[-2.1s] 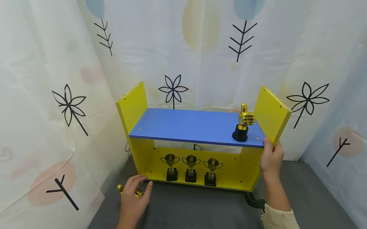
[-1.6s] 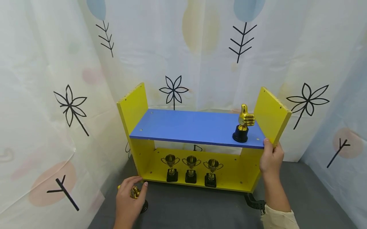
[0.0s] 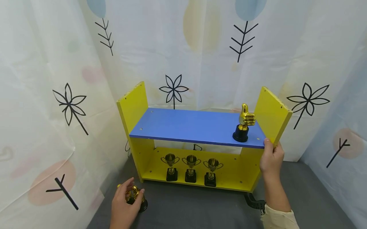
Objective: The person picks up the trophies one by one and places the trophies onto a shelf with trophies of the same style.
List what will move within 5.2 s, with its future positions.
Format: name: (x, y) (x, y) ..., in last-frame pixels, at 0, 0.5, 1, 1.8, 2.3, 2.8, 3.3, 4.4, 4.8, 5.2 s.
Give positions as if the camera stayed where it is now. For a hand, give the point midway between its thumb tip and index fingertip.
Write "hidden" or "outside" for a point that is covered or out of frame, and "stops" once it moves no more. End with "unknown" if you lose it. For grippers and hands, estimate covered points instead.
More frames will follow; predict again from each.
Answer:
gold thumbs-up trophy with black base: (136, 196) (138, 196) (138, 196) (140, 197) (140, 196) (142, 196) (142, 196) (144, 196) (146, 199) (147, 200)
left hand: (138, 185) (139, 188) (139, 190) (142, 193) (142, 192) (142, 190) (143, 190) (145, 191) (147, 191) (149, 192)

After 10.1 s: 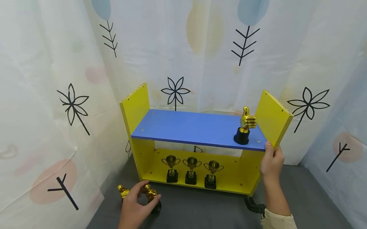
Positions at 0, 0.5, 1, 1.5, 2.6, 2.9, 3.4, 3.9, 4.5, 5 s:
gold thumbs-up trophy with black base: (153, 197) (155, 196) (158, 196) (159, 195) (162, 193) (163, 192) (162, 192) (165, 190) (173, 182) (177, 177)
left hand: (153, 189) (157, 187) (159, 187) (160, 187) (164, 184) (165, 184) (164, 183) (167, 182) (175, 174) (179, 169)
right hand: (268, 144) (268, 144) (268, 144) (268, 144) (268, 144) (268, 144) (268, 140) (270, 131) stops

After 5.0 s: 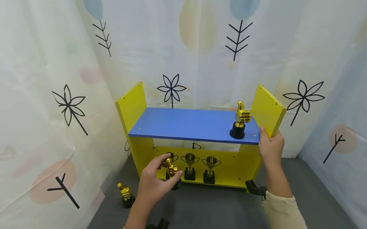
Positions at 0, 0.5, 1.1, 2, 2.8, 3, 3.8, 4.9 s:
gold thumbs-up trophy with black base: (174, 174) (176, 169) (179, 161) (182, 151) (182, 143) (182, 142) (185, 135) (189, 126)
left hand: (176, 165) (178, 160) (181, 153) (184, 141) (184, 132) (184, 131) (187, 124) (192, 115)

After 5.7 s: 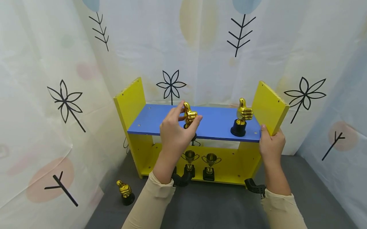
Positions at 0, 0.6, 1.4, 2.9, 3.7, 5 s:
left hand: (193, 109) (194, 107) (196, 105) (199, 103) (199, 104) (199, 109)

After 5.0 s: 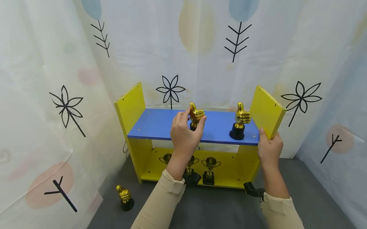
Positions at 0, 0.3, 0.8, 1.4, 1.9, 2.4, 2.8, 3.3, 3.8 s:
left hand: (198, 113) (198, 113) (197, 114) (197, 116) (196, 117) (195, 118) (195, 119) (193, 125) (189, 131)

